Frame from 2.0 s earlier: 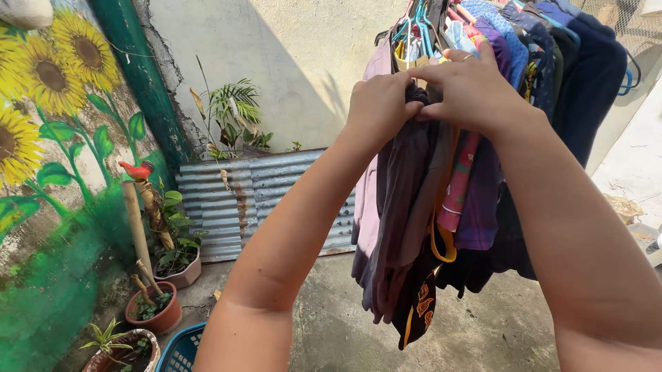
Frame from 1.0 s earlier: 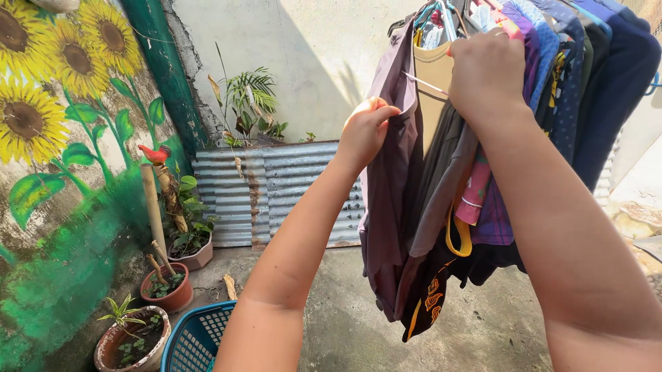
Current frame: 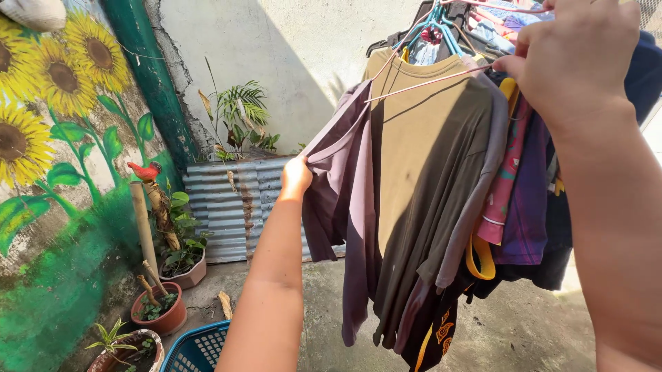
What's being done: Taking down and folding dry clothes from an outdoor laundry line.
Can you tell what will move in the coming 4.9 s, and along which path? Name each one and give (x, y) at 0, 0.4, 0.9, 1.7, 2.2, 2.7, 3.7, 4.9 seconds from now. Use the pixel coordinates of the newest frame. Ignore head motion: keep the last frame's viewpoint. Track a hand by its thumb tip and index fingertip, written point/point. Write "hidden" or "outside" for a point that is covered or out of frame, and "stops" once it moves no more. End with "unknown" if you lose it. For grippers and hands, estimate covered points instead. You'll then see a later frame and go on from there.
purple Puma T-shirt: (343, 202) (354, 246) (368, 238) (301, 257) (289, 271) (215, 318) (176, 344) (172, 318)
pink wire hanger: (434, 57) (436, 63) (426, 78) (426, 78) (426, 78) hidden hidden hidden
left hand: (306, 164)/(307, 158) (368, 145)/(368, 144) (380, 141)/(373, 141) (238, 177)/(249, 151) (191, 239)/(182, 204) (103, 268)/(111, 256) (5, 332)/outside (77, 311)/(81, 296)
right hand: (508, 82)/(532, 58) (502, 81)/(521, 63) (469, 103)/(472, 93) (372, 177)/(371, 178) (332, 187)/(339, 195) (275, 259)/(283, 241) (238, 231)/(241, 226) (246, 211)/(234, 215)

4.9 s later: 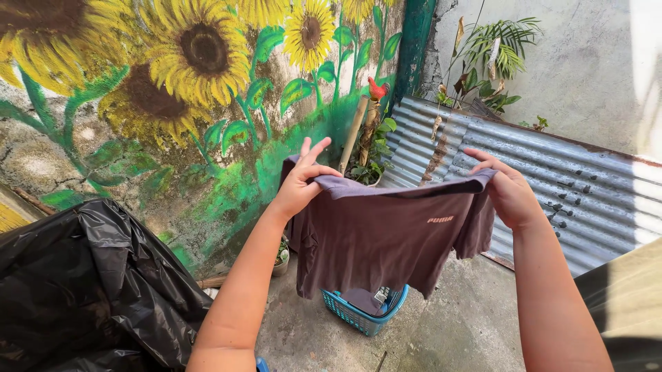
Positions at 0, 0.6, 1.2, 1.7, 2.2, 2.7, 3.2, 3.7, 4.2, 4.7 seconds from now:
purple Puma T-shirt: (381, 229) (399, 265) (393, 266) (374, 269) (361, 272) (370, 274) (382, 269) (384, 266) (385, 261) (400, 248)
left hand: (331, 183)/(339, 175) (397, 203)/(403, 198) (405, 210)/(402, 199) (371, 213)/(364, 213) (351, 221)/(343, 219) (352, 245)/(349, 234) (360, 291)/(363, 278) (363, 305)/(362, 295) (315, 239)/(317, 233) (304, 245)/(302, 241)
right hand: (486, 175)/(472, 173) (422, 182)/(422, 199) (407, 191)/(403, 198) (395, 245)/(409, 212) (385, 234)/(385, 225) (381, 230)/(382, 219) (399, 219)/(399, 212) (404, 217)/(404, 211) (440, 214)/(443, 207) (464, 189)/(465, 183)

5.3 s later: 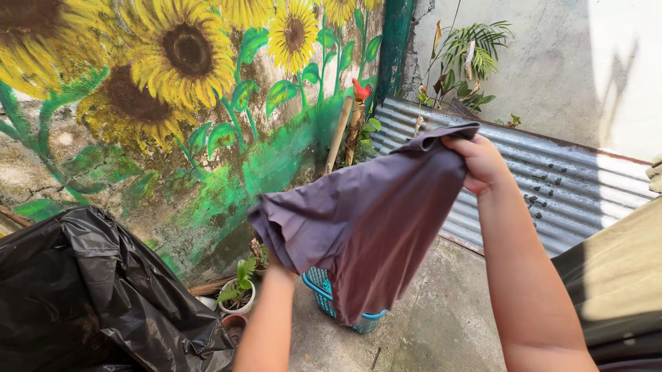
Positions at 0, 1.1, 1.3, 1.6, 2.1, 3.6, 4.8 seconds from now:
purple Puma T-shirt: (372, 222) (377, 253) (364, 261) (361, 256) (381, 235) (383, 217) (369, 230)
left hand: (284, 216)/(304, 209) (325, 238)/(338, 234) (333, 224)/(345, 221) (333, 228)/(344, 226) (307, 197)/(342, 201) (327, 194)/(323, 178) (334, 206)/(329, 175)
right hand: (446, 136)/(440, 133) (430, 172)/(401, 178) (422, 201)/(384, 211) (410, 197)/(396, 204) (431, 179)/(419, 184) (438, 180)/(437, 160) (423, 204)/(430, 173)

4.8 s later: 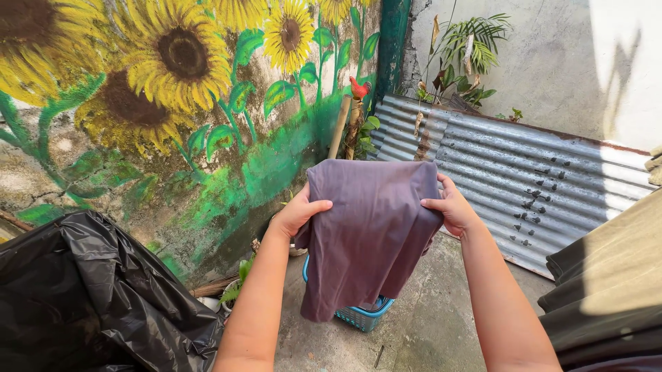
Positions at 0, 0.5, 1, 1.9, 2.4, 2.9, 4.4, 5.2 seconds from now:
purple Puma T-shirt: (367, 229) (361, 231) (363, 247) (348, 251) (347, 252) (361, 260) (356, 291) (356, 291)
left hand: (332, 206)/(328, 176) (343, 197)/(349, 167) (299, 202)/(300, 179) (277, 208)/(297, 195) (289, 222)/(302, 216) (320, 233)/(321, 229) (300, 260)/(296, 258) (345, 245)/(345, 237)
right hand: (421, 203)/(428, 172) (414, 224)/(397, 215) (416, 228)/(402, 214) (396, 219)/(390, 216) (402, 226)/(406, 214) (403, 252)/(407, 238) (398, 311)/(390, 296) (382, 266)/(383, 258)

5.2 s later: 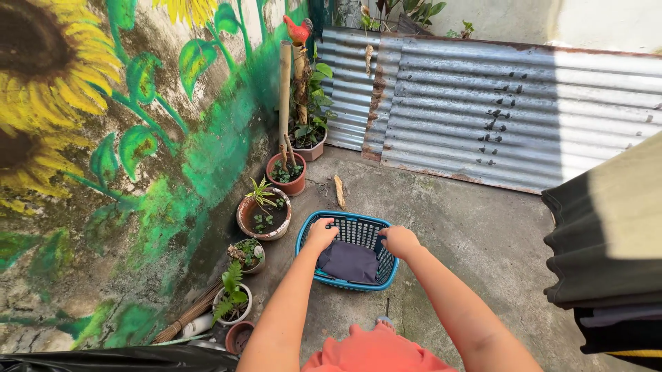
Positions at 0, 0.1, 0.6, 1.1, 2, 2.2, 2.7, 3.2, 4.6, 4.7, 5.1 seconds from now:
left hand: (336, 230)/(332, 219) (340, 228)/(336, 217) (380, 221)/(382, 204) (455, 210)/(464, 178) outside outside outside outside outside outside unknown
right hand: (383, 242)/(380, 233) (385, 242)/(381, 231) (395, 238)/(393, 225) (472, 213)/(473, 188) outside outside outside outside outside outside unknown

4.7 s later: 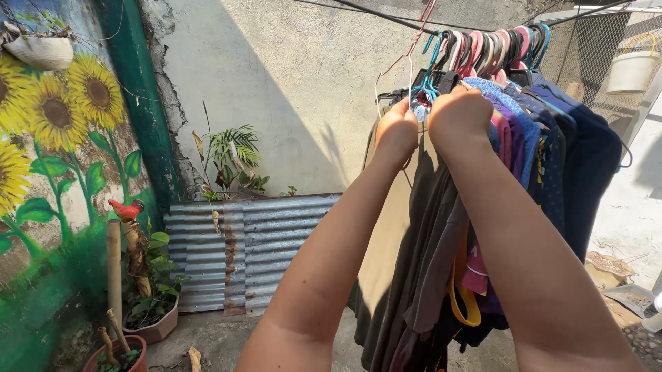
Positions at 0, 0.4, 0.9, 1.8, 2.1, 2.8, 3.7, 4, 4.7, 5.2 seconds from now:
pink wire hanger: (397, 91) (452, 68) (538, 82) outside (635, 74) (568, 89) hidden hidden hidden hidden
left hand: (409, 112)/(416, 99) (463, 87)/(464, 81) (632, 101)/(607, 49) (569, 119)/(566, 108) (546, 147)/(527, 110) (535, 150)/(523, 111) (439, 139)/(443, 110) (442, 129)/(438, 115) (444, 135)/(422, 141) (446, 177)/(433, 144)
right hand: (444, 111)/(450, 107) (460, 72)/(455, 92) (630, 75)/(606, 74) outside outside/(656, 92) (586, 114)/(584, 107) (459, 130)/(460, 124) (456, 136)/(460, 135) (438, 160)/(451, 151) (445, 167)/(440, 142)

